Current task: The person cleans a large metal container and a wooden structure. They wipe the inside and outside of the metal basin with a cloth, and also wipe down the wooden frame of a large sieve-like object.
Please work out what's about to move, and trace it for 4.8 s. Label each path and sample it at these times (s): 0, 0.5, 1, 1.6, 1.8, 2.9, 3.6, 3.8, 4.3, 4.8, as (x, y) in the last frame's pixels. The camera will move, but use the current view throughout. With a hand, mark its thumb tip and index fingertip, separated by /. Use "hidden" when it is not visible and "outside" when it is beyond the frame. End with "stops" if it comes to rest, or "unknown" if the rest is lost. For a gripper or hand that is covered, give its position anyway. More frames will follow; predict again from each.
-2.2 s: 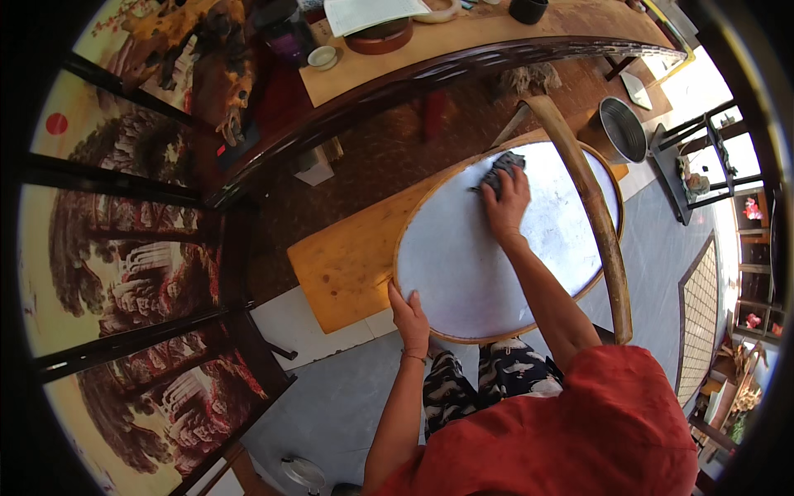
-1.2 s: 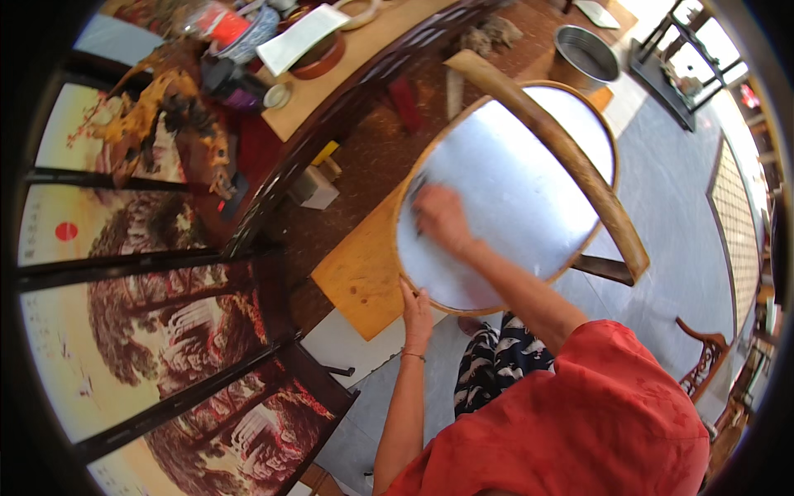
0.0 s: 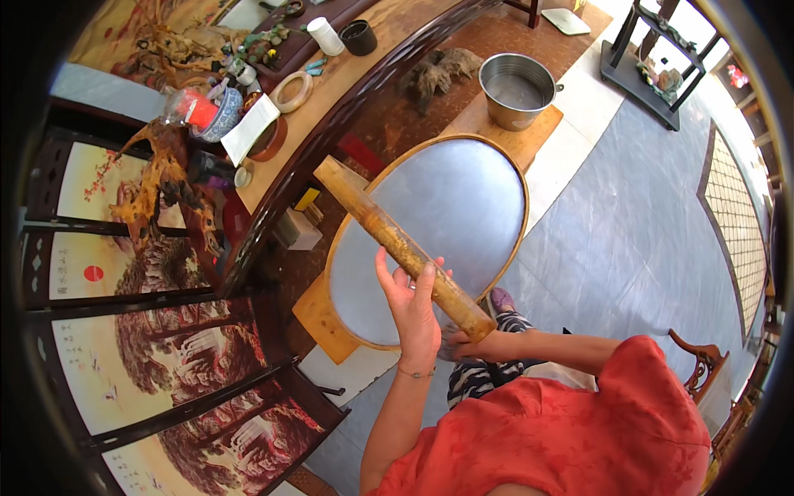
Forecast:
oval metal tray with bamboo rim and handle: (428, 242) (434, 229) (434, 217) (434, 214) (433, 211) (424, 210) (417, 214) (428, 233) (433, 245) (433, 242)
gray patterned cloth: (449, 343) (479, 258) (510, 194) (512, 194) (502, 175) (461, 158) (429, 169) (417, 181) (427, 187) (425, 183)
left hand: (424, 267)/(389, 247) (437, 263)/(392, 251) (432, 276)/(389, 264) (437, 283)/(390, 277) (441, 283)/(391, 278) (450, 283)/(398, 277) (454, 276)/(402, 272) (447, 232)/(421, 228) (429, 171)/(414, 176) (430, 163)/(407, 169)
right hand: (472, 357)/(457, 354) (489, 271)/(475, 263) (508, 206)/(496, 190) (516, 215)/(503, 195) (499, 190)/(490, 170) (456, 173)/(442, 158) (433, 194)/(422, 182) (423, 161)/(411, 149) (448, 153)/(435, 149) (446, 152)/(433, 148)

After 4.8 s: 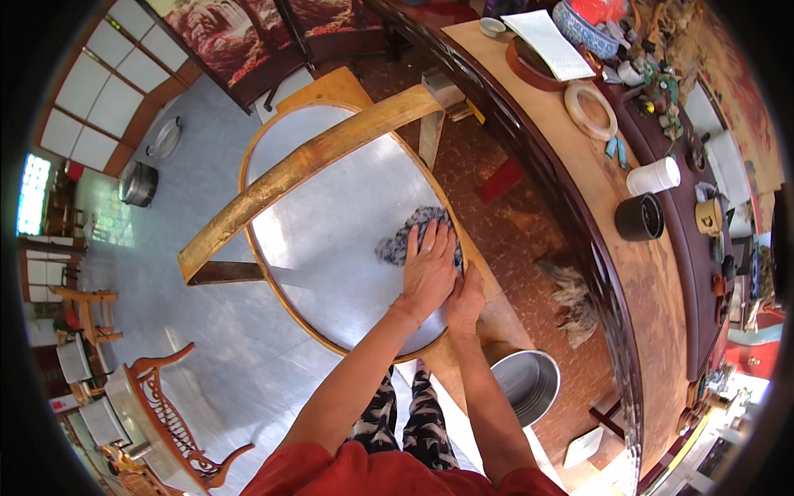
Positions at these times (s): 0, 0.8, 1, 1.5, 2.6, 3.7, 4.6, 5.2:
gray patterned cloth: (419, 239) (408, 226) (390, 209) (397, 219) (371, 187) (403, 233) (406, 246) (397, 305)
left hand: (443, 252)/(443, 222) (433, 237)/(437, 208) (423, 225)/(427, 198) (419, 226)/(429, 198) (396, 200)/(409, 173) (429, 268)/(449, 246) (427, 281)/(450, 263) (403, 345)/(426, 337)
right hand: (456, 275)/(467, 261) (454, 276)/(467, 262) (452, 277)/(464, 262) (457, 277)/(469, 263) (453, 279)/(465, 265) (469, 284)/(465, 271) (467, 282)/(463, 269) (473, 282)/(469, 269)

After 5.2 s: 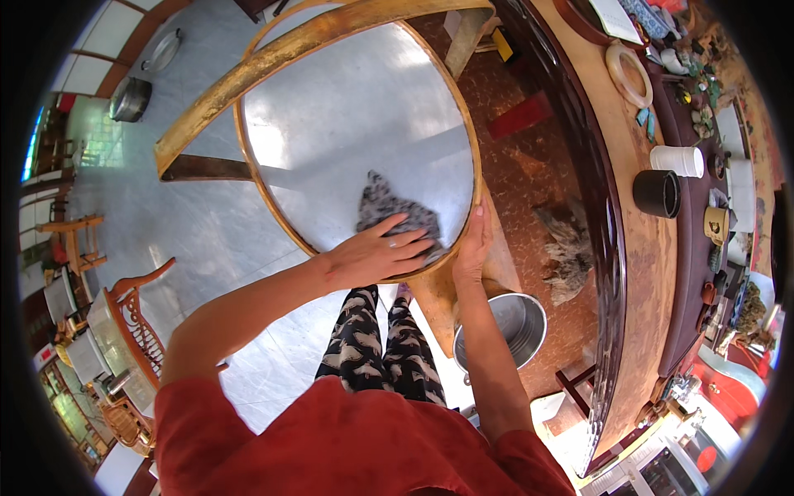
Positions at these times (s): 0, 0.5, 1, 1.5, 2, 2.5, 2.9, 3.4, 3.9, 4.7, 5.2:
oval metal tray with bamboo rim and handle: (357, 144) (357, 145) (340, 143) (349, 140) (352, 135) (345, 134) (344, 131) (337, 131) (345, 131) (340, 126) (326, 113)
gray patterned cloth: (396, 218) (348, 232) (312, 196) (359, 232) (333, 205) (320, 188) (313, 169) (331, 204) (362, 173) (419, 200) (411, 242)
left hand: (396, 263)/(421, 259) (337, 273)/(369, 276) (299, 256)/(276, 231) (326, 252)/(312, 231) (335, 251)/(315, 228) (352, 259)/(316, 230) (353, 262)/(316, 234) (350, 263)/(313, 237) (349, 264)/(311, 238) (236, 128)/(229, 96) (249, 153)/(258, 112)
right hand: (481, 208)/(476, 195) (482, 207)/(480, 193) (382, 221)/(367, 199) (358, 258)/(341, 251) (321, 227)/(313, 216) (301, 196)/(295, 191) (295, 183)/(288, 176) (324, 212)/(312, 204) (353, 186)/(342, 174) (409, 205)/(398, 192) (410, 257)/(407, 238)

